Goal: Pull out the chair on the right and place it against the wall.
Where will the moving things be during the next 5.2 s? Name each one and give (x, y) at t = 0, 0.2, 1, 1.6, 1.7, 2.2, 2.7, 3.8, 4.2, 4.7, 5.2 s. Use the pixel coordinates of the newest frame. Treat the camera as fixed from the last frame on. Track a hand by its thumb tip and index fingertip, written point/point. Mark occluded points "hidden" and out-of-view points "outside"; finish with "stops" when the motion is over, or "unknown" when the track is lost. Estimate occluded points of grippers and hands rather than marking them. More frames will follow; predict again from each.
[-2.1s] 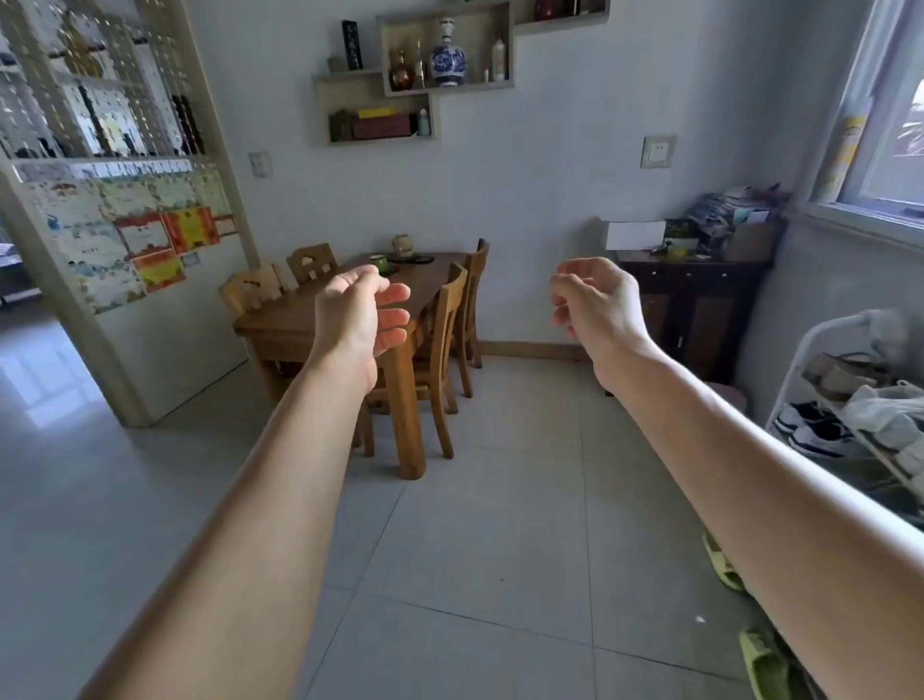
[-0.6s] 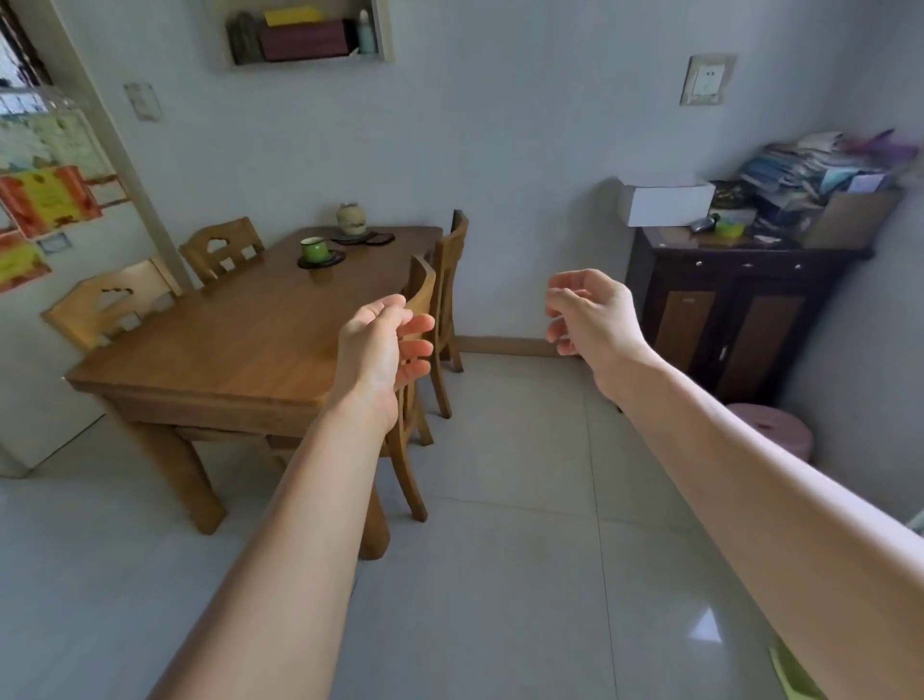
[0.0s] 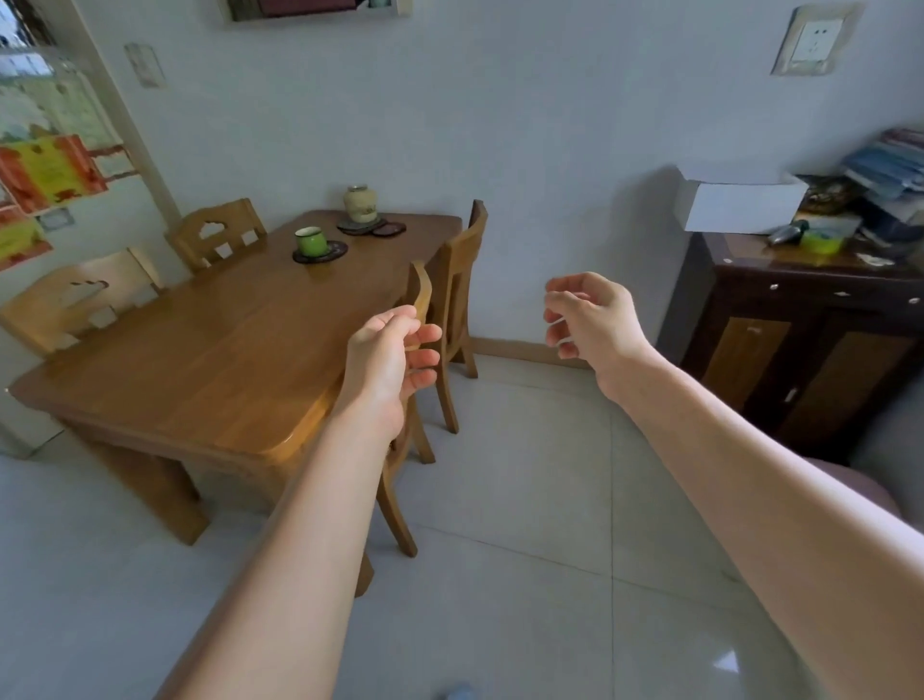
wooden dining chair: (456, 286) (456, 286) (456, 286) (456, 286) (456, 286) (463, 281) (467, 291) (560, 320) (586, 330) (607, 338) (616, 344)
left hand: (406, 313)/(415, 304) (418, 274)/(426, 265) (437, 210)/(442, 205) (460, 217)/(463, 219) (456, 224)/(458, 228) (445, 246)/(447, 267) (452, 254)/(455, 264) (590, 262)/(594, 276) (638, 269)/(636, 285) (678, 272)/(684, 282) (691, 274)/(699, 288)
right hand: (552, 298)/(545, 291) (557, 263)/(547, 258) (516, 187)/(510, 185) (511, 196)/(507, 197) (505, 203)/(502, 205) (476, 219)/(482, 225) (474, 232)/(480, 227) (611, 233)/(616, 234) (654, 239)/(662, 236) (686, 243)/(695, 242) (700, 245)/(709, 244)

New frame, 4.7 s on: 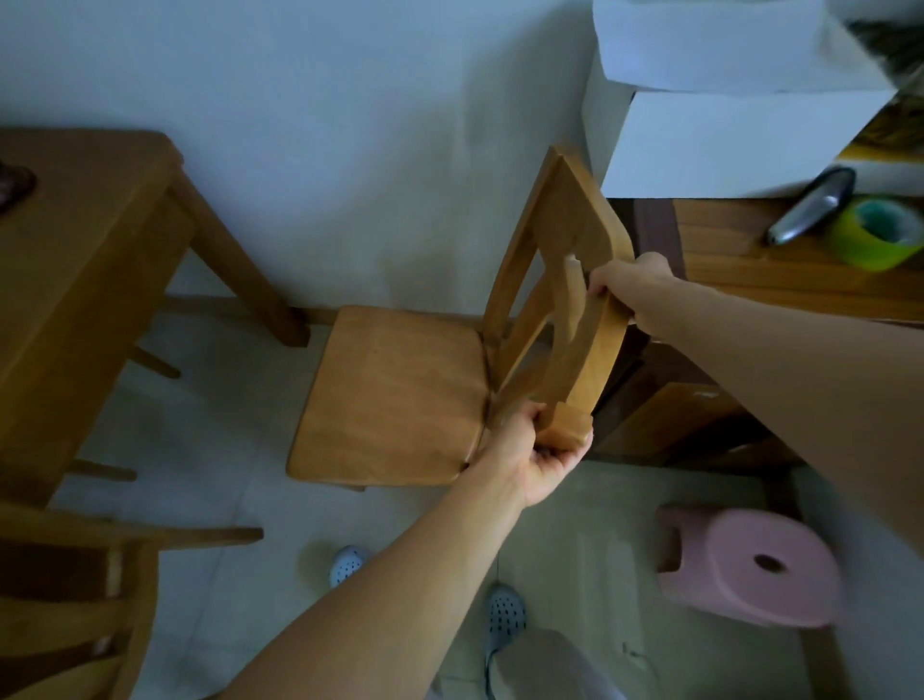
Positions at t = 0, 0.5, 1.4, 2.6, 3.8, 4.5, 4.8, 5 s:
wooden dining chair: (72, 599) (72, 599) (72, 599) outside outside outside outside outside
left hand: (559, 402)/(574, 418) (589, 404)/(606, 430) (172, 580)/(185, 542) outside outside outside unknown
right hand: (589, 286)/(611, 271) (620, 289)/(641, 274) (263, 458)/(282, 422) outside outside outside outside outside

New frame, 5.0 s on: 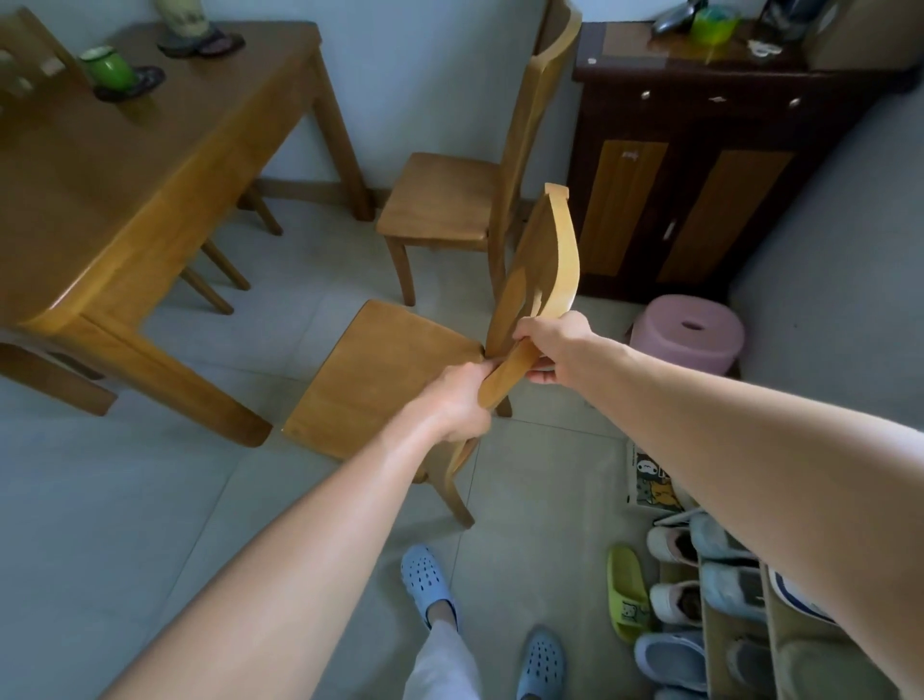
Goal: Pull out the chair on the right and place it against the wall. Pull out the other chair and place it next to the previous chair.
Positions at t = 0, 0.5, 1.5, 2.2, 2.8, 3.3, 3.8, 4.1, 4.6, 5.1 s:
wooden dining chair: (484, 195) (484, 195) (484, 195) (484, 195) (484, 195) (484, 195) (506, 177) (511, 193) (511, 204) (504, 210)
wooden dining chair: (455, 358) (511, 409) (530, 408) (575, 446) stops
left hand: (481, 416)/(511, 362) (618, 472)/(647, 375) (722, 459)/(700, 411) (345, 261)/(362, 259) (324, 207)/(340, 207) (383, 143)/(394, 144) (471, 88)/(479, 96) (517, 85)/(522, 104) (534, 76)/(533, 102) (515, 89)/(521, 128)
right hand: (512, 333)/(529, 333) (639, 376)/(648, 370) (706, 345)/(737, 304) (397, 239)/(381, 234) (397, 189)/(390, 185) (435, 138)/(425, 131) (519, 58)/(542, 61) (543, 55)/(558, 68) (539, 69)/(556, 69) (517, 89)/(539, 91)

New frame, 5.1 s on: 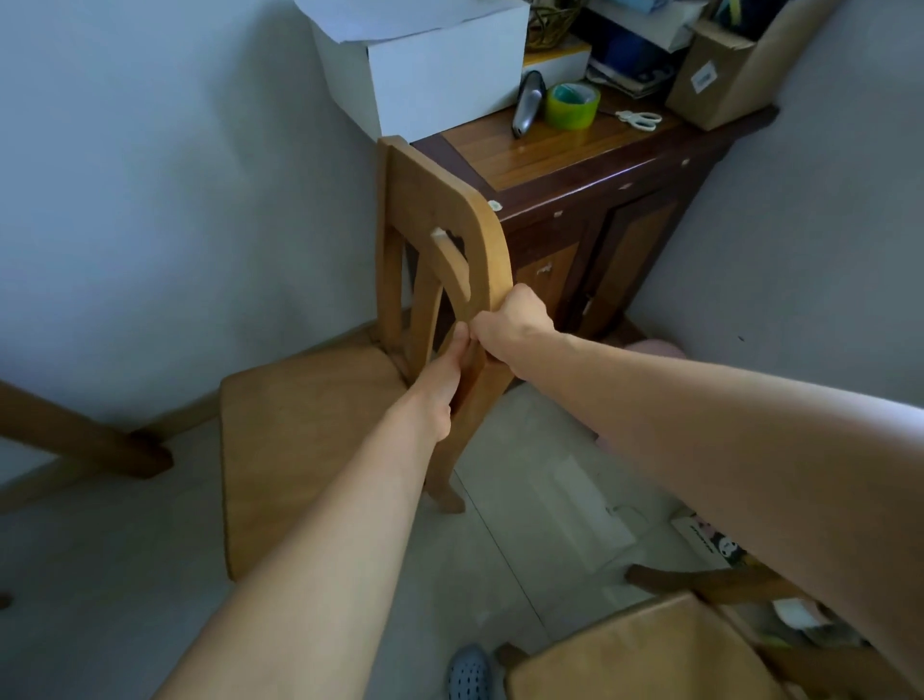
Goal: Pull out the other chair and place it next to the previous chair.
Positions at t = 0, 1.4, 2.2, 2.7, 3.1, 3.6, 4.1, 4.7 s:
wooden dining chair: (393, 375) (479, 443) (606, 444) (628, 431) (644, 427) (652, 428) (652, 433) (701, 479)
left hand: (466, 318)/(484, 353) (667, 440)/(616, 465) outside/(852, 460) outside/(863, 429) outside/(899, 425) outside/(885, 439) outside/(871, 436) outside/(910, 496)
right hand: (473, 319)/(500, 302) (634, 389)/(648, 358) (870, 425)/(861, 418) (915, 404)/outside outside outside outside outside

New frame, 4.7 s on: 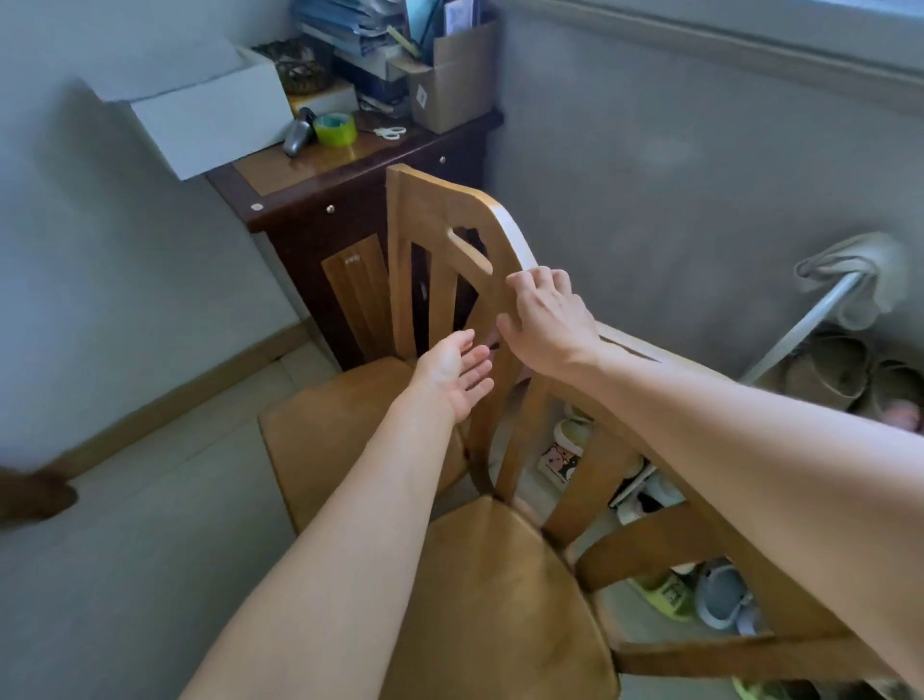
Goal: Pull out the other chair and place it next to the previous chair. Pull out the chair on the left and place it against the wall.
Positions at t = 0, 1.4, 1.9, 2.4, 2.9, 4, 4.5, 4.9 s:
wooden dining chair: (397, 372) (326, 543) (326, 543) (326, 543) (326, 543) hidden hidden hidden

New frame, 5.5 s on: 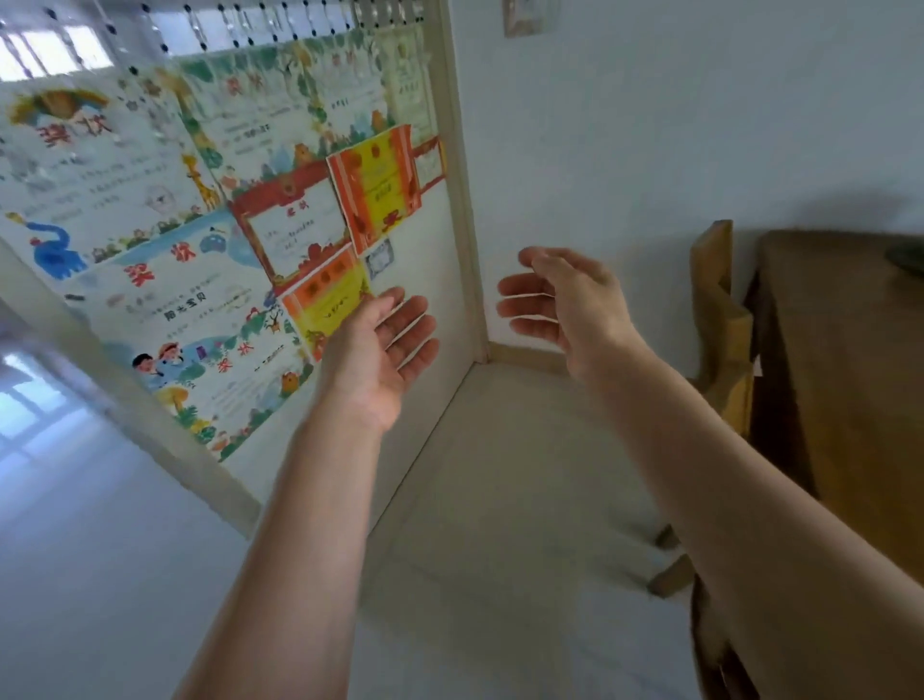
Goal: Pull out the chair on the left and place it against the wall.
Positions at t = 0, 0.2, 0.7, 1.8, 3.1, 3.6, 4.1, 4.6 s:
wooden dining chair: (718, 310) (718, 310) (718, 310) (715, 306) (528, 276) (474, 279) (469, 272) (469, 289)
left hand: (395, 296)/(406, 291) (462, 247)/(471, 244) (592, 218)/(600, 217) (716, 279)/(710, 284) (499, 252)/(500, 251) (444, 251)/(444, 251) (443, 247)/(442, 252) (468, 246)/(461, 241)
right hand: (537, 259)/(519, 259) (576, 225)/(560, 224) (685, 202)/(671, 201) (691, 305)/(702, 314) (475, 285)/(491, 274) (419, 280)/(438, 272) (425, 259)/(431, 267) (478, 263)/(482, 263)

